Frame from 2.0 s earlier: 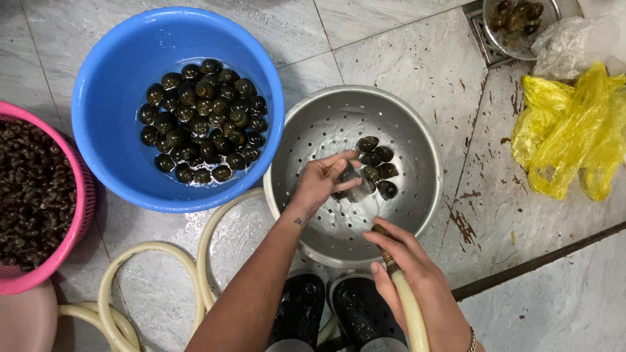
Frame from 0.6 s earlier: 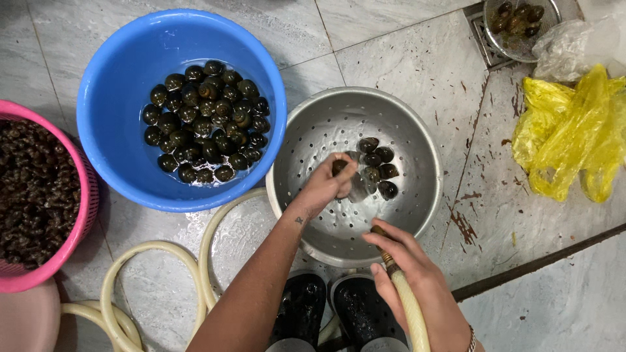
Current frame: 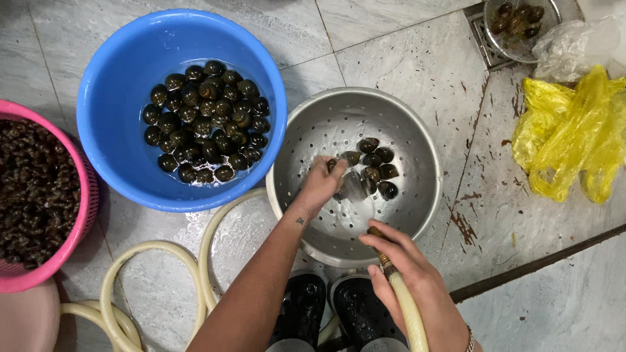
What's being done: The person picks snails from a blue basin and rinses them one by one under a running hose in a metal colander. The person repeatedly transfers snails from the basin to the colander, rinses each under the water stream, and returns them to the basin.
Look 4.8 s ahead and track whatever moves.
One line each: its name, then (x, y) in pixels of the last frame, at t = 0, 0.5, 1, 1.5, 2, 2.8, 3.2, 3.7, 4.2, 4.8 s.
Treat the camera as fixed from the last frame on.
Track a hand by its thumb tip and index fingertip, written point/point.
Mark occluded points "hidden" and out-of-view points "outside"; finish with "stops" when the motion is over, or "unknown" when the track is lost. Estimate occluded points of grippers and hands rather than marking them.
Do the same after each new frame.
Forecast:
cream hose with brass nozzle: (399, 286) (397, 290) (397, 288) (397, 288) (397, 287) (399, 285) (401, 281) (400, 281) (413, 281) (398, 287)
dark snail: (333, 166) (333, 168) (338, 168) (336, 174) (339, 171) (351, 178) (225, 136) hidden hidden hidden
dark snail: hidden hidden hidden hidden hidden hidden (335, 191) (335, 191) (335, 191) (336, 168)
left hand: (346, 160)/(326, 155) (346, 162)/(339, 166) (358, 167)/(356, 169) (334, 142)/(347, 183) (351, 159)/(355, 182) (357, 169)/(370, 167) (263, 135)/(261, 112) (184, 119)/(164, 99) (310, 131)/(321, 135) (350, 166)/(355, 161)
right hand: (371, 268)/(358, 238) (365, 273)/(351, 240) (368, 268)/(356, 238) (367, 270)/(355, 240) (367, 269)/(354, 239) (370, 267)/(359, 235) (371, 270)/(359, 234) (372, 267)/(361, 235) (389, 267)/(381, 235) (369, 273)/(353, 242)

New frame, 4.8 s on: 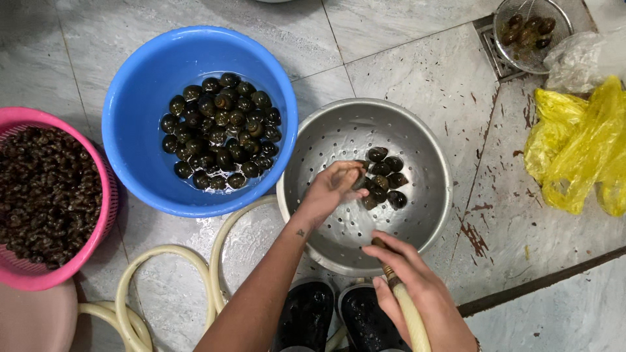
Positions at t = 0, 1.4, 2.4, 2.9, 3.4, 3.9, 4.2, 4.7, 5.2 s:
left hand: (358, 175)/(363, 170) (349, 171)/(361, 166) (351, 171)/(361, 173) (362, 187)/(368, 177) (364, 198)/(363, 183) (365, 196)/(363, 179) (368, 192)/(365, 177) (361, 189)/(365, 182) (356, 185)/(361, 183)
right hand: (375, 282)/(360, 250) (376, 278)/(366, 241) (378, 277)/(366, 243) stops

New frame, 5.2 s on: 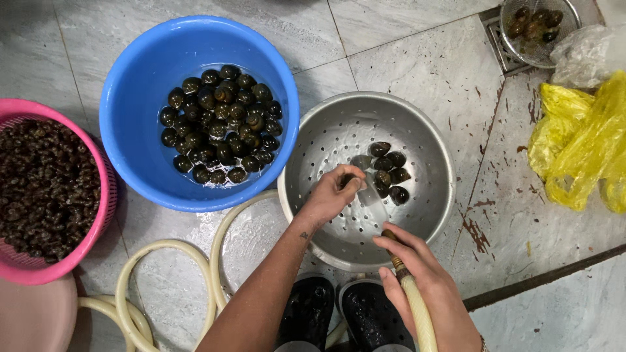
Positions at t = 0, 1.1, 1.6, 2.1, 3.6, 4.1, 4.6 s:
left hand: (358, 180)/(364, 178) (344, 169)/(354, 162) (350, 161)/(364, 183) (351, 168)/(356, 186) (348, 159)/(353, 188) (350, 160)/(367, 187) (361, 171)/(367, 167)
right hand: (382, 272)/(374, 239) (379, 271)/(371, 239) (375, 274)/(363, 245) (374, 275)/(363, 242) (374, 276)/(362, 243) (370, 283)/(357, 244) (379, 274)/(367, 241)

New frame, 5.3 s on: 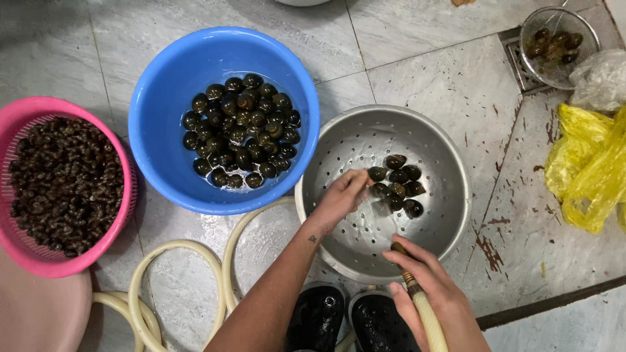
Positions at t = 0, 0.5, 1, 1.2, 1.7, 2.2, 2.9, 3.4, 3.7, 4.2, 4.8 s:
cream hose with brass nozzle: (424, 305) (423, 304) (424, 304) (425, 304) (438, 301) (433, 303) (427, 304) stops
dark snail: (360, 186) (347, 176) (239, 131) hidden hidden hidden hidden hidden hidden hidden hidden
dark snail: (377, 174) (377, 174) (377, 174) (377, 174) (377, 174) (379, 169) (367, 179) (365, 180) (363, 180) stops
left hand: (363, 173)/(371, 185) (357, 161)/(362, 184) (260, 133)/(245, 123) (265, 132)/(246, 127) (262, 131)/(245, 118) (365, 185)/(386, 187) (378, 180)/(381, 174) (371, 193)/(380, 178) (373, 192)/(380, 177) (372, 184)/(374, 180) (370, 193)/(374, 178)
right hand: (391, 284)/(379, 252) (391, 284)/(379, 253) (392, 286)/(383, 254) (393, 287)/(382, 254) (409, 280)/(399, 249) (406, 284)/(395, 251) (398, 287)/(386, 252) stops

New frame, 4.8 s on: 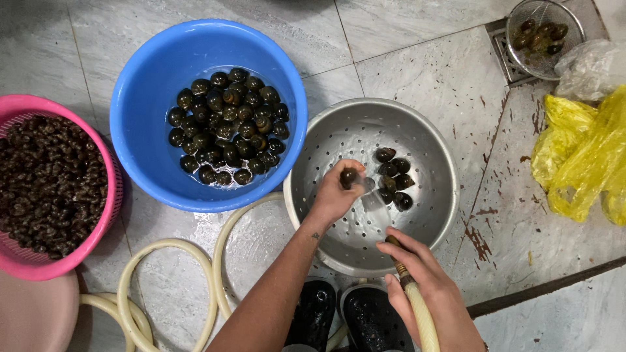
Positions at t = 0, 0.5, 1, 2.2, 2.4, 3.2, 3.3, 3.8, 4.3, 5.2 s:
dark snail: (348, 177) (350, 180) (346, 179) (351, 179) (353, 180) (353, 181) (348, 181) (347, 182) (350, 184) (355, 192)
left hand: (359, 187)/(363, 173) (359, 185)/(363, 177) (357, 181)/(359, 176) (359, 183)/(361, 177) (362, 188)/(361, 178) (367, 180)/(365, 172) (355, 179)/(358, 179) (358, 169)/(360, 178) (367, 175)/(370, 179) (365, 172)/(366, 200)
right hand: (386, 279)/(374, 245) (386, 280)/(373, 244) (386, 280)/(372, 247) (384, 279)/(372, 246) (382, 280)/(371, 246) (381, 289)/(365, 250) (378, 288)/(361, 253) (379, 286)/(363, 253) (380, 285)/(363, 251) (383, 283)/(369, 251)

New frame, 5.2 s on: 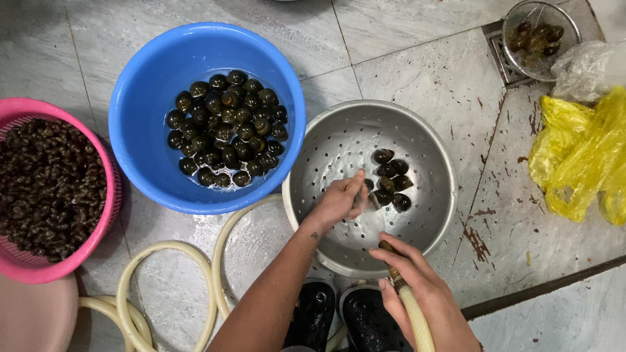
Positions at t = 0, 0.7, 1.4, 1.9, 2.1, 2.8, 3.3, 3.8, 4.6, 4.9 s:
cream hose with brass nozzle: (409, 299) (407, 299) (410, 297) (411, 296) (415, 297) (436, 299) (416, 303) (413, 299) stops
dark snail: (353, 194) (355, 183) (310, 141) (220, 135) hidden hidden hidden hidden hidden hidden
dark snail: hidden hidden (360, 187) (360, 187) (360, 187) (384, 190) (364, 185) (356, 185) stops
left hand: (363, 173)/(364, 201) (357, 180)/(367, 173) (317, 152)/(322, 129) (237, 138)/(224, 127) (232, 132)/(226, 126) (388, 212)/(398, 196) (373, 181)/(368, 181) (367, 186)/(369, 182) (366, 190)/(366, 183) (360, 200)/(363, 182)
right hand: (381, 283)/(367, 252) (380, 285)/(365, 251) (381, 284)/(369, 248) (381, 283)/(369, 246) (384, 283)/(372, 245) (411, 283)/(402, 251) (387, 285)/(375, 252) (384, 281)/(375, 247) stops

